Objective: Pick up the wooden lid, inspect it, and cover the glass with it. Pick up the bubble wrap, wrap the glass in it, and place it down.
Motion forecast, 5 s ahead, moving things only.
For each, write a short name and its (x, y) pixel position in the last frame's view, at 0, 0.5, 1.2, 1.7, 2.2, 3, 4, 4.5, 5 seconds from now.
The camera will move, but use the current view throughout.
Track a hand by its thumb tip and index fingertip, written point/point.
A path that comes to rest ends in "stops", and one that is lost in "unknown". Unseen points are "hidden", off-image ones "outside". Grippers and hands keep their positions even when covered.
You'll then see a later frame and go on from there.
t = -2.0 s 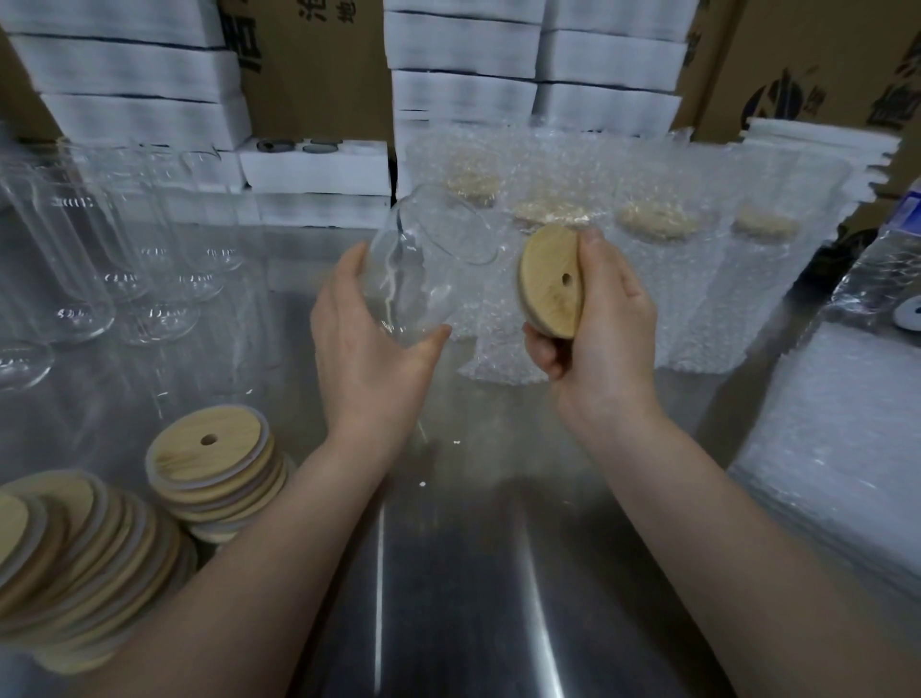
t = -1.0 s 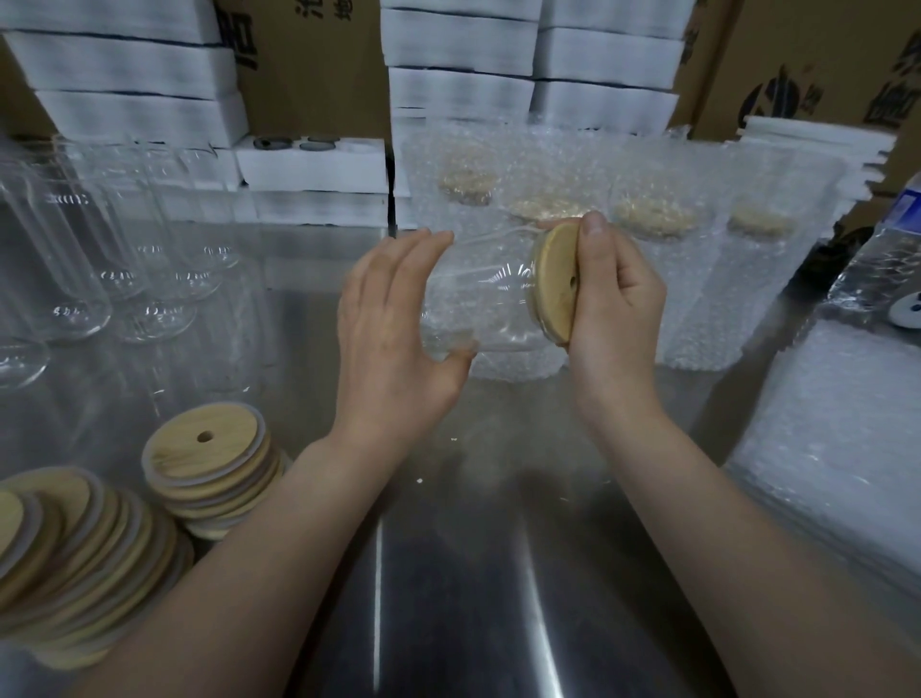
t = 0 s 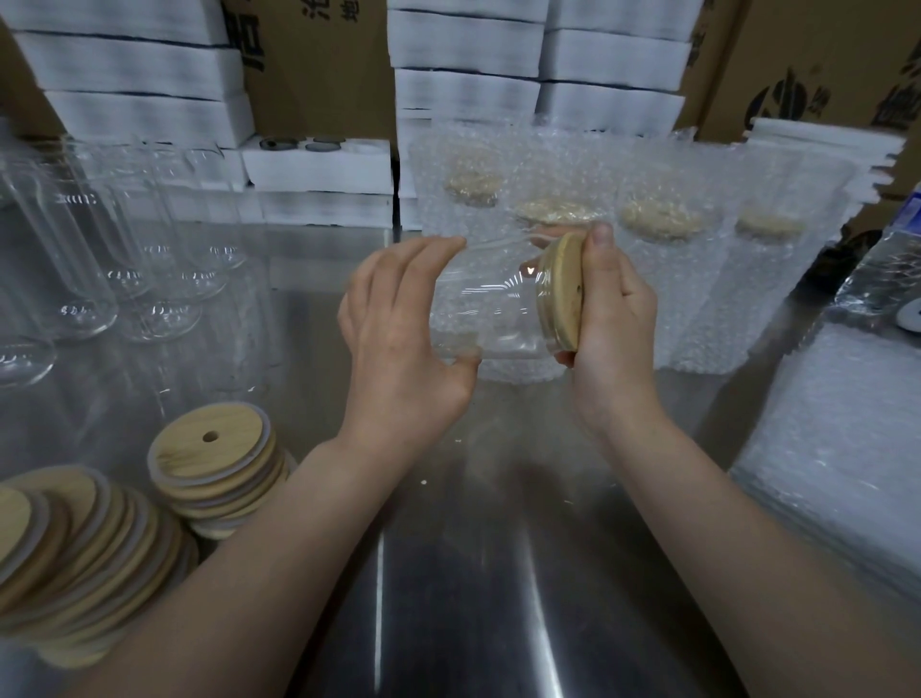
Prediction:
round wooden lid: (567, 289) (500, 227) (337, 212) (333, 212) (333, 212) (333, 212) (333, 212) (333, 212) (344, 181)
clear drinking glass: (489, 296) (454, 275) (341, 296) (339, 299) (339, 299) (339, 299) (339, 299) (339, 299) (344, 280)
bubble wrap pouch: (849, 430) (849, 430) (849, 430) (826, 433) (613, 402) (555, 436) (562, 452) stops
left hand: (476, 352)/(453, 246) (483, 328)/(403, 239) (397, 306)/(298, 284) (396, 306)/(258, 264) (566, 365)/(539, 305) (490, 327)/(506, 335) (486, 375)/(499, 338) (459, 378)/(477, 366) (478, 395)/(483, 366)
right hand: (596, 228)/(534, 240) (646, 225)/(586, 206) (800, 438)/(785, 413) (840, 305)/(812, 287) (558, 288)/(547, 264) (470, 332)/(525, 282) (534, 341)/(527, 297) (412, 245)/(397, 163) (299, 258)/(362, 159)

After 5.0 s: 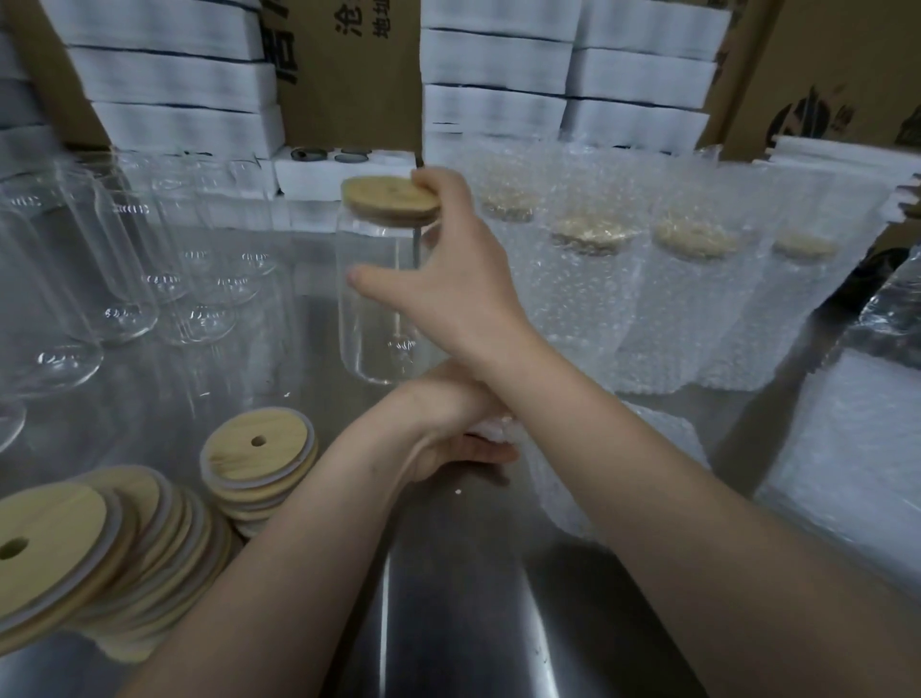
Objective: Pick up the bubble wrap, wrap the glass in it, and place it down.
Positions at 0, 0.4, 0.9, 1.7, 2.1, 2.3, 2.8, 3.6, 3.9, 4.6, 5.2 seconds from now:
round wooden lid: (391, 197) (621, 118) (657, 132) (658, 174) (587, 196) (566, 199) (688, 156) (571, 212) (546, 223) (536, 267) (518, 273)
clear drinking glass: (389, 292) (519, 230) (573, 249) (565, 261) (544, 281) (525, 284) (588, 267) (530, 293) (520, 312) (511, 351) (507, 361)
bubble wrap pouch: (597, 468) (599, 457) (572, 454) (505, 407) (498, 407) (495, 393) (530, 329) (511, 332) (508, 336) (514, 348) (507, 349)
left hand: (510, 407)/(514, 378) (516, 350)/(519, 361) (491, 343)/(493, 358) (561, 376)/(498, 230) (566, 325)/(476, 201) (568, 321)/(442, 180) (544, 416)/(496, 273) (551, 348)/(509, 273) (531, 363)/(495, 279) (536, 357)/(520, 286) (471, 257)/(470, 231)
right hand: (347, 270)/(408, 176) (559, 164)/(578, 142) (587, 210)/(647, 129) (581, 214)/(651, 175) (532, 250)/(590, 190) (516, 268)/(565, 189) (603, 204)/(678, 155) (509, 268)/(571, 206) (497, 281)/(547, 210) (656, 212)/(604, 191) (553, 256)/(558, 216)

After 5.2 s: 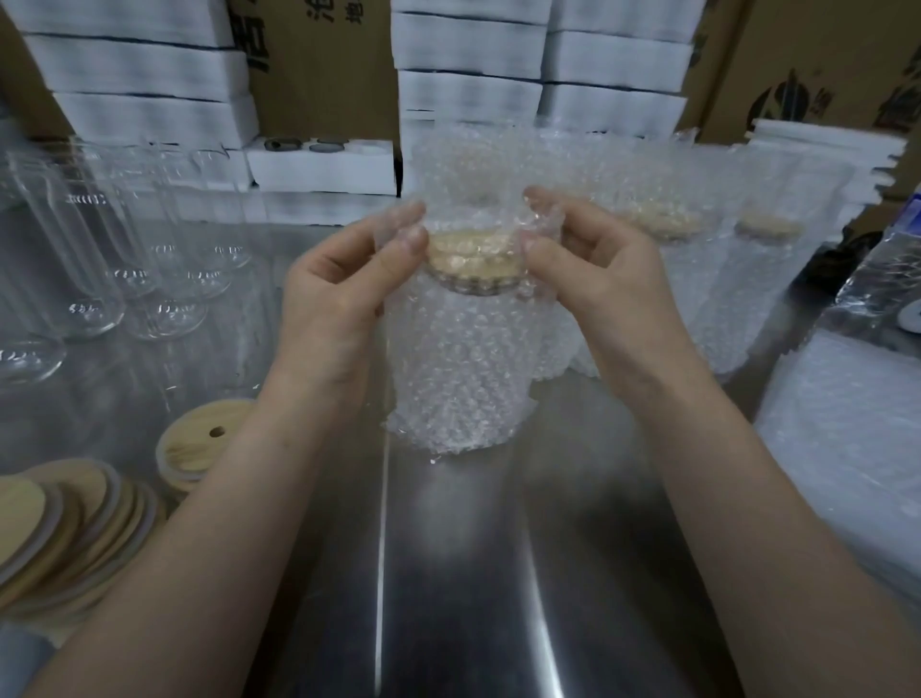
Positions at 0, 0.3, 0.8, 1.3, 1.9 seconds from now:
round wooden lid: (476, 256) (478, 257) (468, 249) (466, 231) (437, 213)
clear drinking glass: (466, 345) (468, 346) (465, 343) (464, 330) (439, 293)
bubble wrap pouch: (466, 334) (470, 336) (465, 338) (464, 327) (439, 290)
left hand: (425, 240)/(426, 214) (425, 234)/(415, 227) (409, 252)/(416, 245) (443, 281)/(419, 216) (493, 294)/(388, 205)
right hand: (510, 238)/(517, 199) (521, 228)/(526, 216) (530, 251)/(531, 229) (533, 269)/(518, 240) (488, 282)/(493, 226)

